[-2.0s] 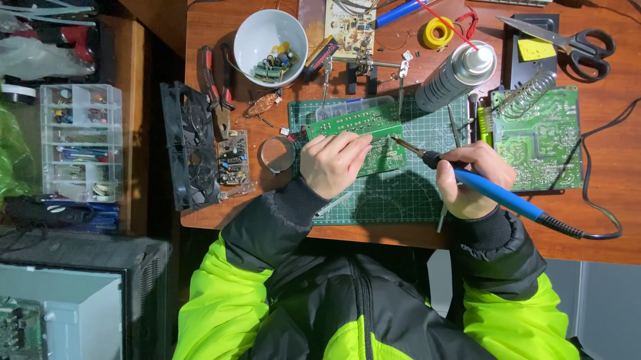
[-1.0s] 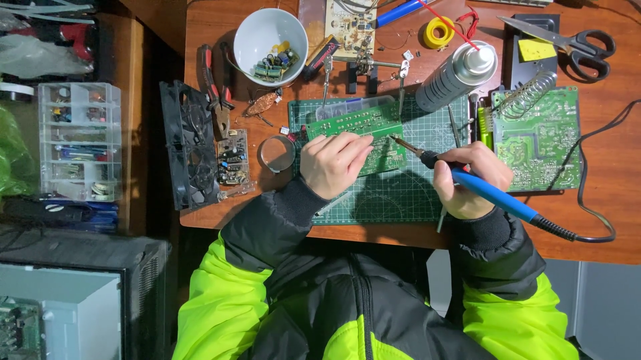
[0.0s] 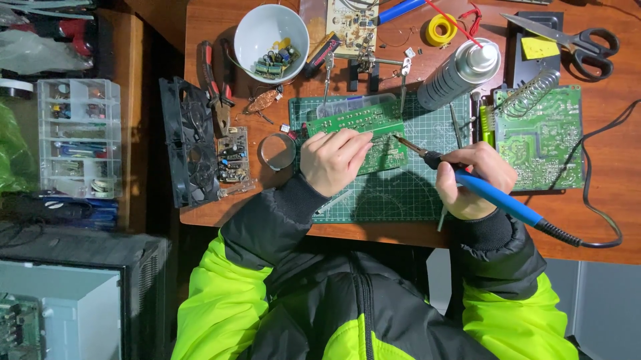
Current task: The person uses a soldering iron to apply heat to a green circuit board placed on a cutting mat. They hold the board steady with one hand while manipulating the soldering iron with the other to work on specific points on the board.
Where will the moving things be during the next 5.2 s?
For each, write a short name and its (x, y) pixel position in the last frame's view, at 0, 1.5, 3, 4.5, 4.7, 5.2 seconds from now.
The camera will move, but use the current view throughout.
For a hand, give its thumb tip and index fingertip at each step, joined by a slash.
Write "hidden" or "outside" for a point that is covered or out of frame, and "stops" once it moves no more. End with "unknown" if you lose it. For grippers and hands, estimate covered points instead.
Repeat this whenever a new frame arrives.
blue soldering iron: (484, 188) (479, 189) (472, 193) (471, 194) stops
right hand: (443, 158)/(441, 158) (437, 162)/(436, 155) (433, 164)/(431, 162) stops

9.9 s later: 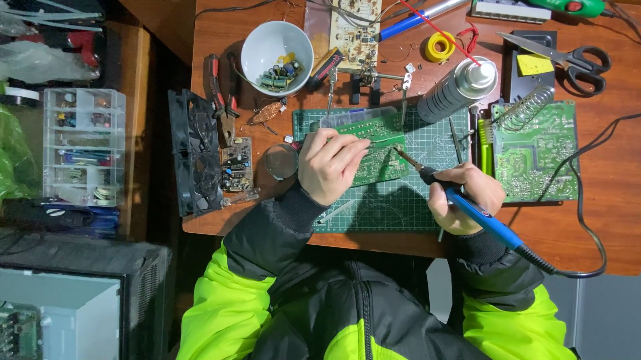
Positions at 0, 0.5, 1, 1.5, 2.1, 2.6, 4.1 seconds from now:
right hand: (435, 178)/(434, 176) (435, 177)/(434, 177) (433, 178)/(432, 177) (433, 178)/(433, 178) (434, 181)/(432, 180) (432, 187)/(431, 183) (425, 188)/(426, 186)

